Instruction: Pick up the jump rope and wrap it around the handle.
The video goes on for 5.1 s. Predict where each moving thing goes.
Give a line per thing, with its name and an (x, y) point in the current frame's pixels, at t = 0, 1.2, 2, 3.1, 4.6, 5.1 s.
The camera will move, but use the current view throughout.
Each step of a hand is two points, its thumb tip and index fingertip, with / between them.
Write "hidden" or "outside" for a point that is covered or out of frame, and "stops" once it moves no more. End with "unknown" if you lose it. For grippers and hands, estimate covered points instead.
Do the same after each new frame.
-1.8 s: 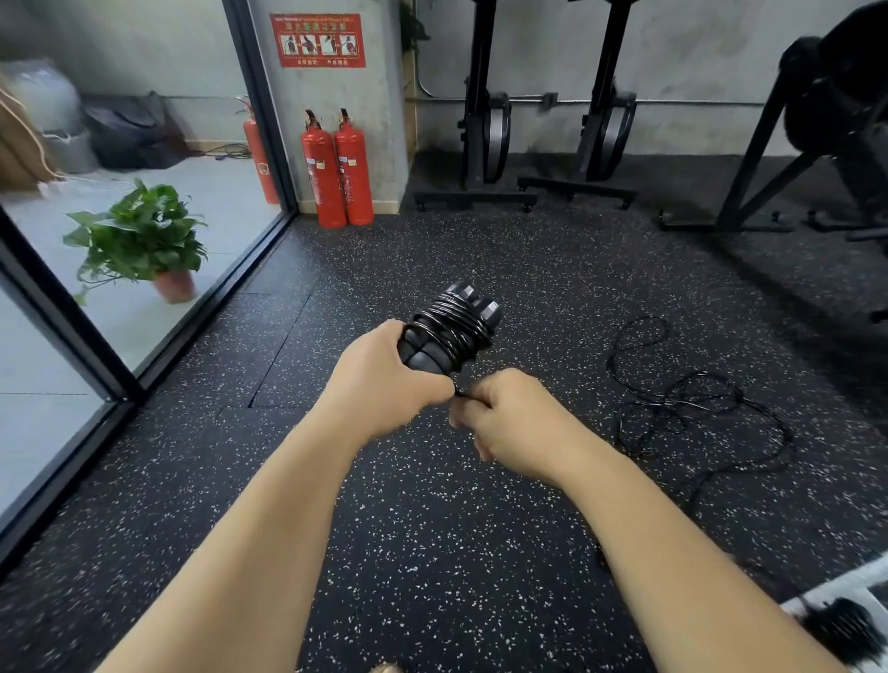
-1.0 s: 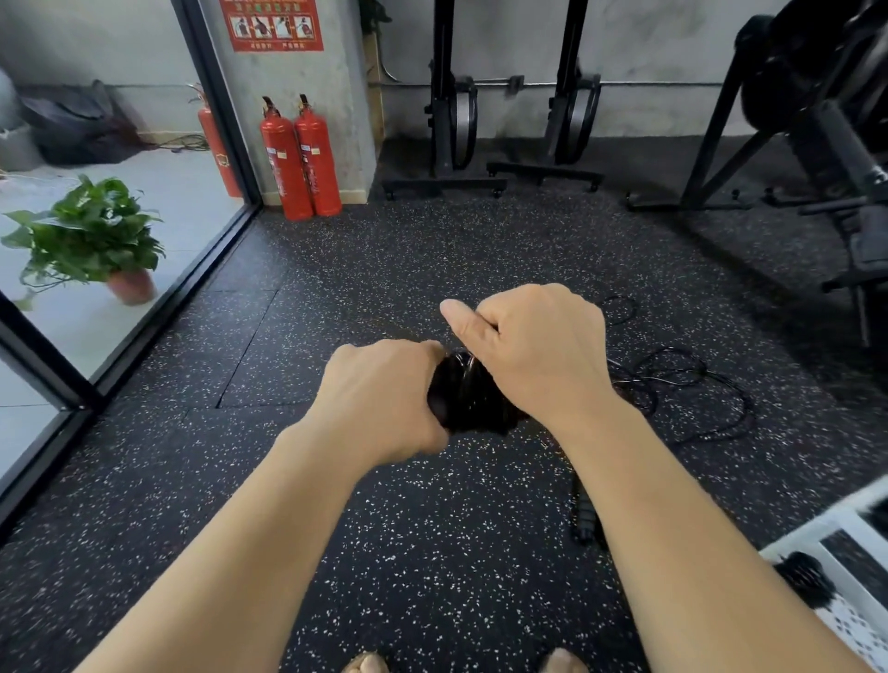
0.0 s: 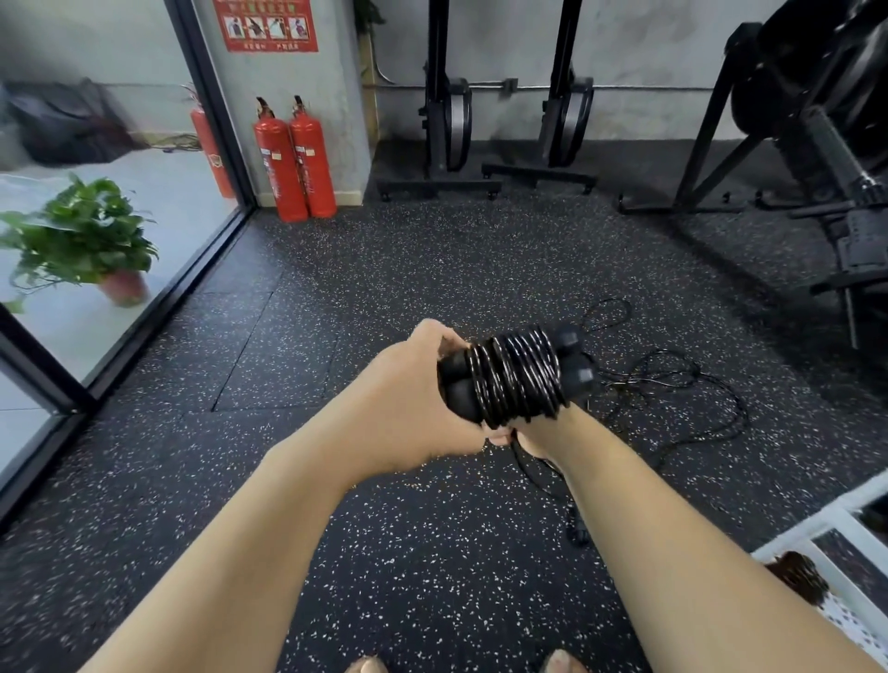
black jump rope with foam handles: (513, 376) (448, 323) (448, 330) (416, 325) (524, 447) (498, 379)
left hand: (488, 435)/(482, 356) (438, 363)/(399, 333) (454, 381)/(425, 324) (417, 389)/(392, 378) (461, 497)/(460, 453) (458, 447)/(436, 412)
right hand: (476, 393)/(490, 391) (420, 333)/(432, 386) (439, 345)/(472, 402) (430, 395)/(446, 415) (461, 380)/(499, 394) unknown

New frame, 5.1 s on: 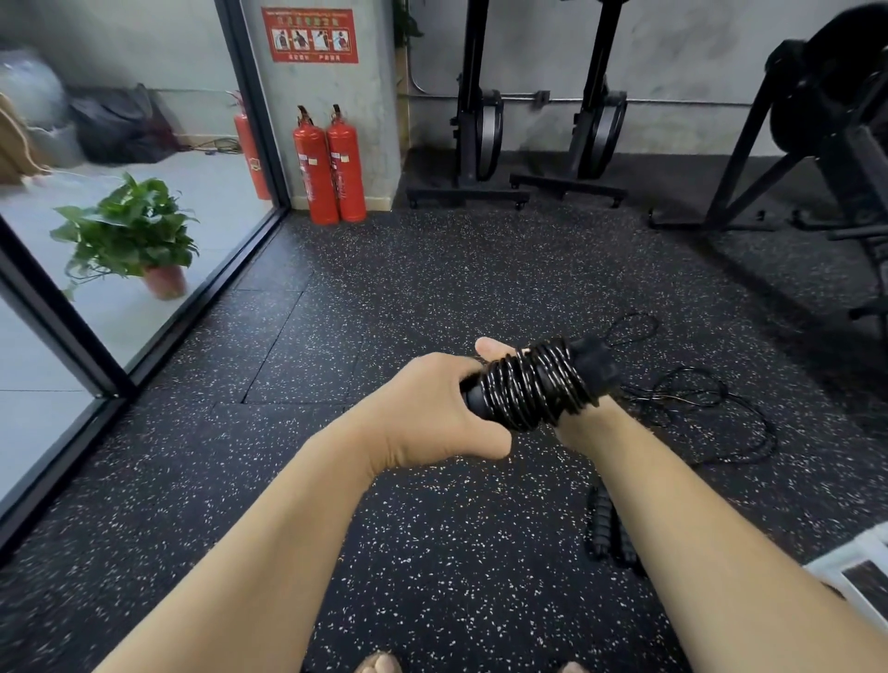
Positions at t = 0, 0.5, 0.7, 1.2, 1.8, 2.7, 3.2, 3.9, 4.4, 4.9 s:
black jump rope with foam handles: (534, 384) (532, 347) (497, 313) (438, 302) (461, 307) (446, 301) (444, 311) (441, 320) (442, 325) (463, 319)
left hand: (493, 447)/(474, 412) (504, 413)/(513, 385) (490, 381)/(495, 364) (437, 326)/(481, 331) (460, 333)/(481, 352) (465, 336)/(490, 347) (452, 358)/(473, 363) (444, 343)/(459, 371) (445, 357)/(454, 379) (479, 327)/(489, 368)

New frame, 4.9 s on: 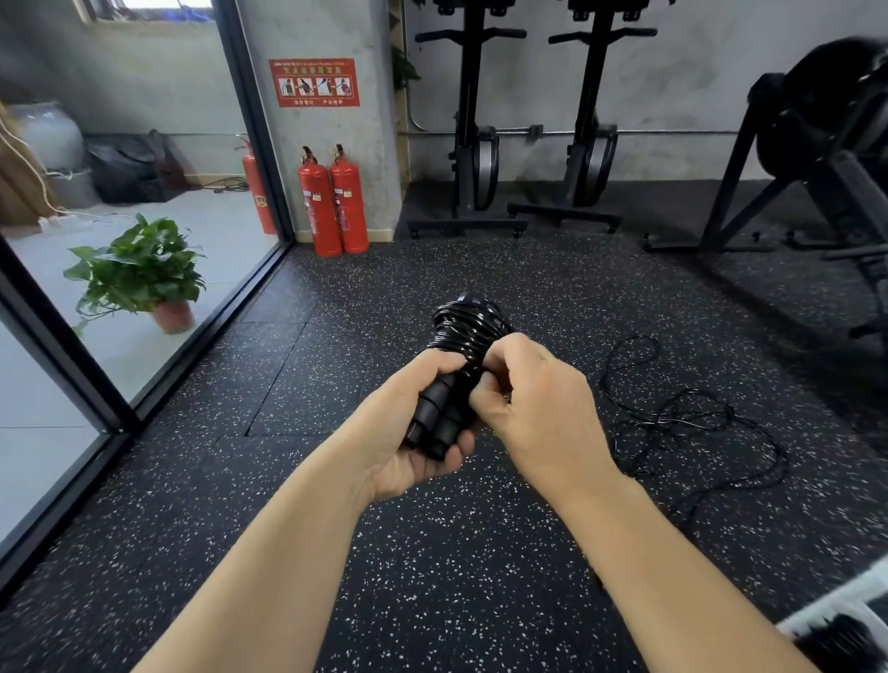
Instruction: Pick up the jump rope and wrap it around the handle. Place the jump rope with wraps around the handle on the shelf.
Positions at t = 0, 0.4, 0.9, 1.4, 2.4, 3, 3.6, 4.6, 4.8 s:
black jump rope with foam handles: (461, 354) (465, 353) (451, 356) (467, 358) (532, 425) (660, 506) (795, 586) (736, 601) (763, 644)
left hand: (476, 361)/(487, 401) (474, 357)/(490, 395) (450, 347)/(482, 385) (478, 347)/(496, 391) (524, 416)/(532, 425) (653, 498)/(657, 506) (787, 538)/(804, 574) (727, 581)/(723, 582) (743, 619)/(754, 625)
right hand: (479, 371)/(487, 369) (491, 364)/(494, 364) (494, 364)/(491, 370) (494, 358)/(500, 371) (531, 385)/(534, 397) (662, 464)/(650, 464) (793, 550)/(774, 528) (713, 611)/(727, 594) (746, 663)/(764, 646)

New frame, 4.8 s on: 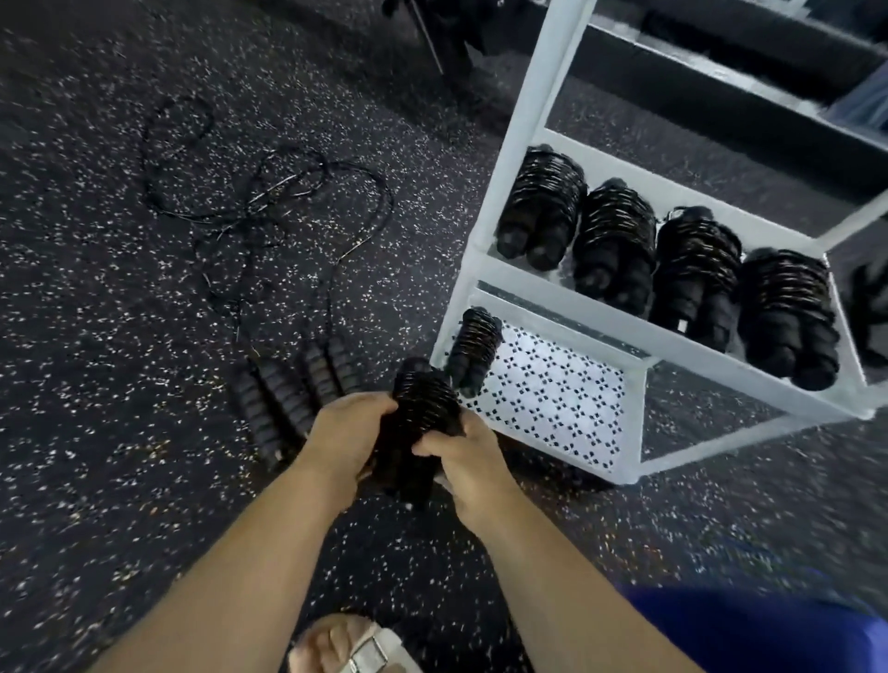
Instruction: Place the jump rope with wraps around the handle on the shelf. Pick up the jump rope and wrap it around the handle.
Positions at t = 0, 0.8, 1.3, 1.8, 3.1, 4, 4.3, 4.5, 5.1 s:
black jump rope with foam handles: (416, 423) (519, 370) (520, 374) stops
black jump rope with foam handles: (271, 405) (271, 405) (271, 405) (271, 405) (270, 397) (271, 405) (190, 362) (13, 318) hidden
left hand: (394, 406)/(406, 402) (461, 434)/(465, 377) (441, 436)/(445, 381) (419, 433)/(421, 382) (105, 487)/(112, 450) (95, 523)/(106, 481) (23, 523)/(27, 488) outside unknown
right hand: (413, 450)/(421, 415) (524, 382)/(540, 367) (528, 390)/(535, 389) (531, 395)/(530, 391) (230, 420)/(278, 392) (233, 460)/(283, 417) (109, 423)/(183, 386) outside unknown

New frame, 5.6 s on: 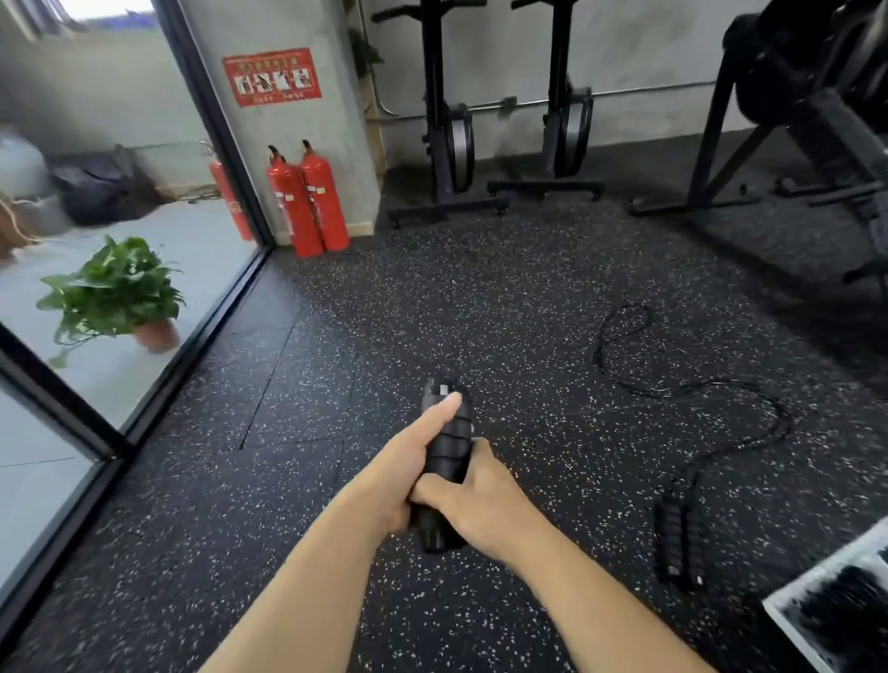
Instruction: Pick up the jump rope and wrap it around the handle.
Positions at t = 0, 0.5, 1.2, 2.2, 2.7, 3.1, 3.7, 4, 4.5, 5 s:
black jump rope with foam handles: (447, 455) (385, 457) (394, 404) (394, 438) (305, 411) (382, 423) (367, 419) (319, 418) (333, 426) (337, 449)
left hand: (471, 406)/(488, 442) (371, 482)/(364, 448) (395, 441)/(380, 393) (442, 414)/(442, 406) (321, 365)/(310, 369) (412, 379)/(402, 380) (397, 383)/(394, 379) (340, 378)/(351, 365) (359, 399)/(372, 379) (377, 434)/(385, 417)
right hand: (405, 488)/(434, 459) (488, 450)/(470, 456) (438, 401)/(423, 393) (417, 399)/(420, 424) (444, 398)/(459, 443) (411, 393)/(413, 429) (424, 403)/(393, 394) (454, 370)/(438, 382) (405, 393)/(407, 422) (492, 354)/(475, 364)

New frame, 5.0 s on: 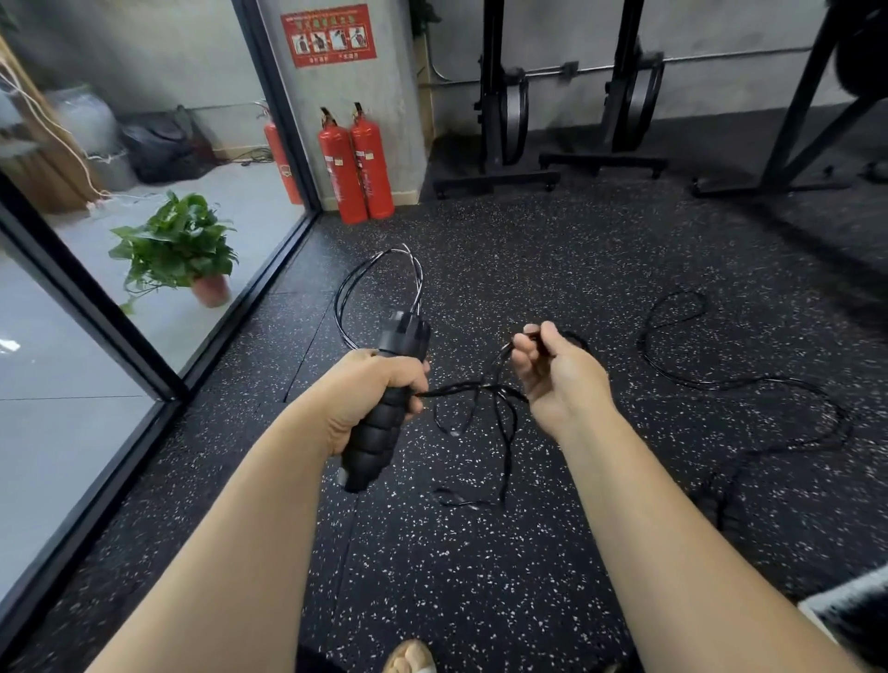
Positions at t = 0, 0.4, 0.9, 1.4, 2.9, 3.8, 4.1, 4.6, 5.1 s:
black jump rope with foam handles: (384, 402) (396, 392) (379, 373) (392, 385) (374, 375) (380, 378) (377, 374) (342, 373) (332, 381)
left hand: (426, 389)/(433, 375) (437, 376)/(438, 359) (409, 344)/(404, 326) (430, 366)/(421, 347) (406, 356)/(400, 338) (413, 359)/(424, 341) (405, 348)/(410, 333) (360, 340)/(354, 339) (343, 347)/(337, 346)
right hand: (543, 324)/(525, 332) (555, 322)/(539, 325) (465, 378)/(467, 385) (481, 339)/(475, 354) (445, 437)/(429, 442) (468, 354)/(441, 350) (448, 365)/(441, 408) (505, 375)/(507, 410) (510, 354)/(510, 400)

